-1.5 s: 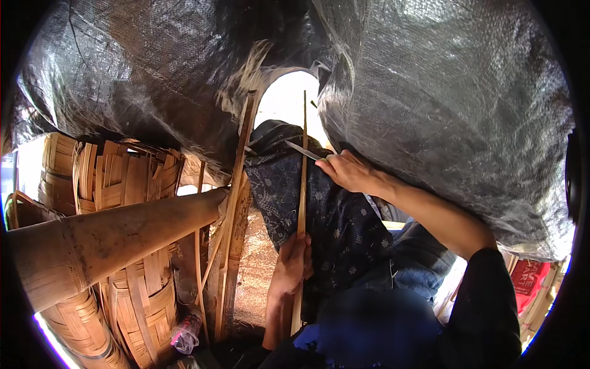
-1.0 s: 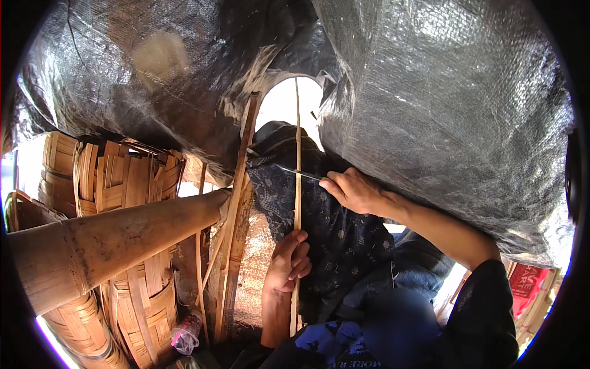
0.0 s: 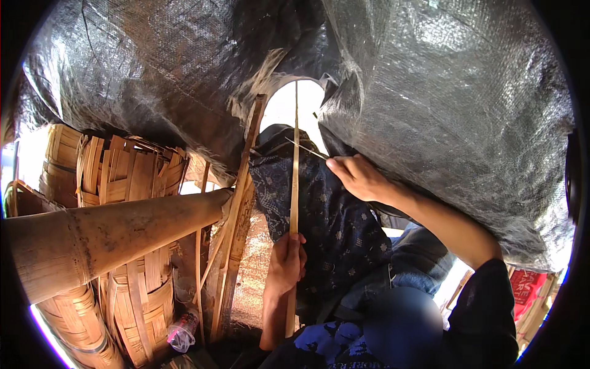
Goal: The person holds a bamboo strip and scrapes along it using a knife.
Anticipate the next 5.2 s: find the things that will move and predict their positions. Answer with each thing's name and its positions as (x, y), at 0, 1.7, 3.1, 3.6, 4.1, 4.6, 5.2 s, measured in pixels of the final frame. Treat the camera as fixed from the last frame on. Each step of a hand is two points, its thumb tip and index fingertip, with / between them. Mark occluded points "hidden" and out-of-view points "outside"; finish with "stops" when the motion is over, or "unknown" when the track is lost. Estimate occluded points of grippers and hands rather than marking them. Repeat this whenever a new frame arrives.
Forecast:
knife with green handle: (323, 157) (316, 177) (308, 175) (352, 184) (402, 112) (435, 69) (392, 124)
black plastic tarp: (396, 85) (396, 85) (396, 85) (396, 85) (423, 64) (412, 31) (412, 71)
left hand: (296, 236)/(303, 243) (295, 239)/(301, 244) (304, 245)/(306, 249) (301, 243)/(305, 248) (300, 242)/(305, 248) (298, 240)/(307, 248) (291, 237)/(305, 248)
right hand: (333, 172)/(326, 158) (328, 186)/(326, 181) (310, 179)/(330, 185) (355, 193)/(367, 189) (399, 122)/(411, 123) (433, 74)/(438, 72) (387, 128)/(393, 133)

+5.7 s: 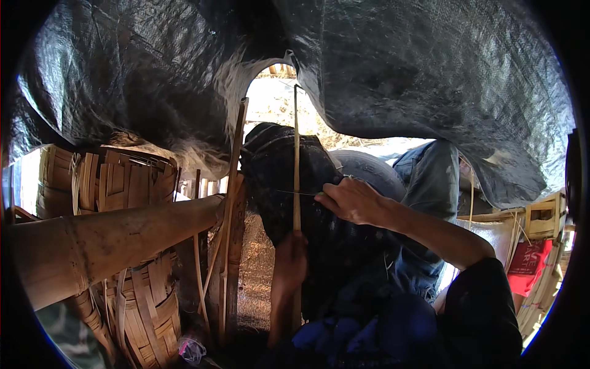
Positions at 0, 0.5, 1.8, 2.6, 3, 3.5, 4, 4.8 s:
knife with green handle: (313, 195) (310, 193) (308, 193) (309, 198) (307, 156) (319, 178) (319, 193) (297, 162)
right hand: (319, 199)/(337, 198) (312, 201)/(327, 197) (313, 202)/(329, 201) (315, 207)/(331, 204) (314, 164)/(325, 169) (325, 186)/(340, 189) (325, 195)/(340, 198) (305, 169)/(317, 174)

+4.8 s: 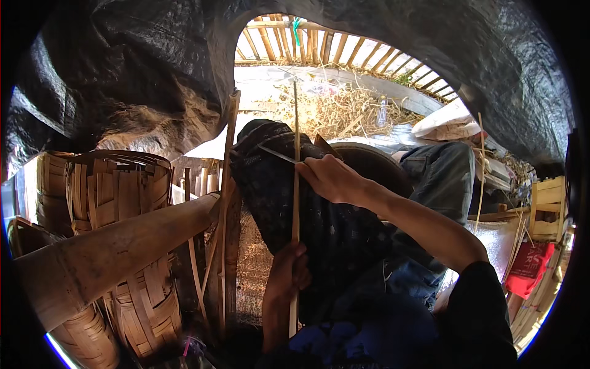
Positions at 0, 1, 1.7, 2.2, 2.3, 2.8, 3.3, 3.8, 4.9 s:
thin bamboo strip: (296, 208) (286, 209) (287, 208) (288, 207) (288, 209) (286, 209) (282, 199) (292, 202) (298, 192)
knife with green handle: (294, 161) (301, 173) (293, 165) (314, 206) (312, 207) (306, 207) (304, 190) (297, 171) (322, 159)
left hand: (295, 242)/(298, 254) (279, 241)/(288, 256) (282, 242)/(291, 257) (286, 241)/(294, 255) (286, 241)/(294, 255) (284, 238)/(293, 253) (278, 230)/(285, 244) (289, 231)/(297, 244) (295, 226)/(304, 240)
right hand: (302, 170)/(317, 175) (304, 184)/(320, 188) (301, 170)/(317, 179) (317, 213)/(337, 211) (314, 214)/(334, 212) (308, 213)/(327, 213) (311, 198)/(327, 199) (302, 174)/(318, 180) (331, 157)/(341, 161)

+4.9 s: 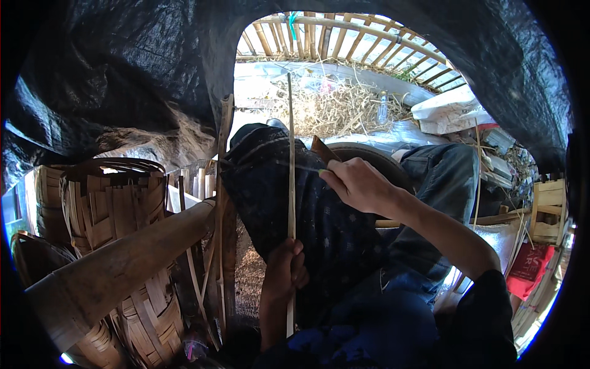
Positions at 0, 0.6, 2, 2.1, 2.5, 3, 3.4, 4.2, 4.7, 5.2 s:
thin bamboo strip: (291, 204) (299, 202) (296, 204) (295, 206) (298, 208) (293, 206) (283, 214) stops
knife with green handle: (315, 170) (326, 151) (316, 154) (315, 184) (317, 187) (317, 153) (306, 164) (310, 164) (299, 186) (309, 196)
left hand: (289, 239)/(298, 253) (295, 240)/(304, 256) (296, 240)/(304, 255) (294, 240)/(303, 255) (297, 241)/(305, 256) (292, 240)/(300, 256) (278, 243)/(285, 257) (277, 240)/(282, 255) (277, 240)/(282, 255) (281, 240)/(287, 253)
right hand: (325, 168)/(336, 170) (332, 146)/(338, 153) (327, 161)/(333, 166) (325, 175)/(334, 181) (325, 185)/(336, 190) (326, 156)/(335, 164) (312, 166)/(322, 172) (316, 165)/(325, 177) (305, 187)/(312, 195) (315, 192)/(336, 208)

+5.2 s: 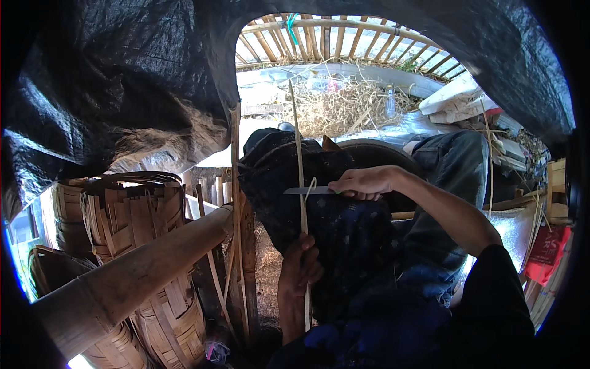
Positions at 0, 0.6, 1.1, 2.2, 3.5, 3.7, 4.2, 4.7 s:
knife with green handle: (324, 190) (312, 182) (320, 187) (319, 192) (332, 178) (322, 208) (311, 200) (326, 180)
right hand: (330, 186)/(351, 200) (319, 181)/(327, 188) (327, 187)/(340, 196) (322, 191)/(333, 198) (345, 182)/(348, 194) (331, 216)/(341, 208) (316, 207)/(329, 203) (335, 182)/(342, 185)

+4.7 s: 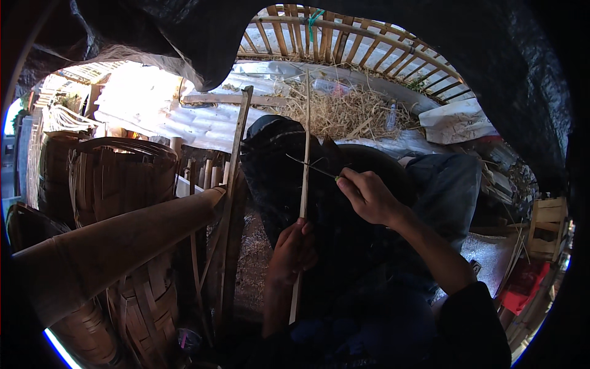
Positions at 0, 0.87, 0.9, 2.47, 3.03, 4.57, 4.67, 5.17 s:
thin bamboo strip: (304, 196) (293, 197) (295, 197) (304, 196) (313, 195) (306, 196) (307, 196) (318, 195)
knife with green handle: (330, 175) (312, 187) (311, 186) (321, 187) (333, 156) (321, 191) (319, 189) (324, 180)
left hand: (299, 218)/(305, 232) (287, 221)/(296, 234) (288, 220)/(297, 234) (304, 220)/(310, 235) (310, 223)/(316, 237) (307, 227)/(314, 232) (307, 226)/(314, 233) (313, 223)/(319, 234)
right hand: (340, 178)/(344, 183) (315, 194)/(330, 196) (315, 194)/(330, 196) (329, 193)/(342, 191) (343, 153)/(350, 171) (327, 200)/(337, 200) (325, 198)/(335, 199) (329, 192)/(336, 186)

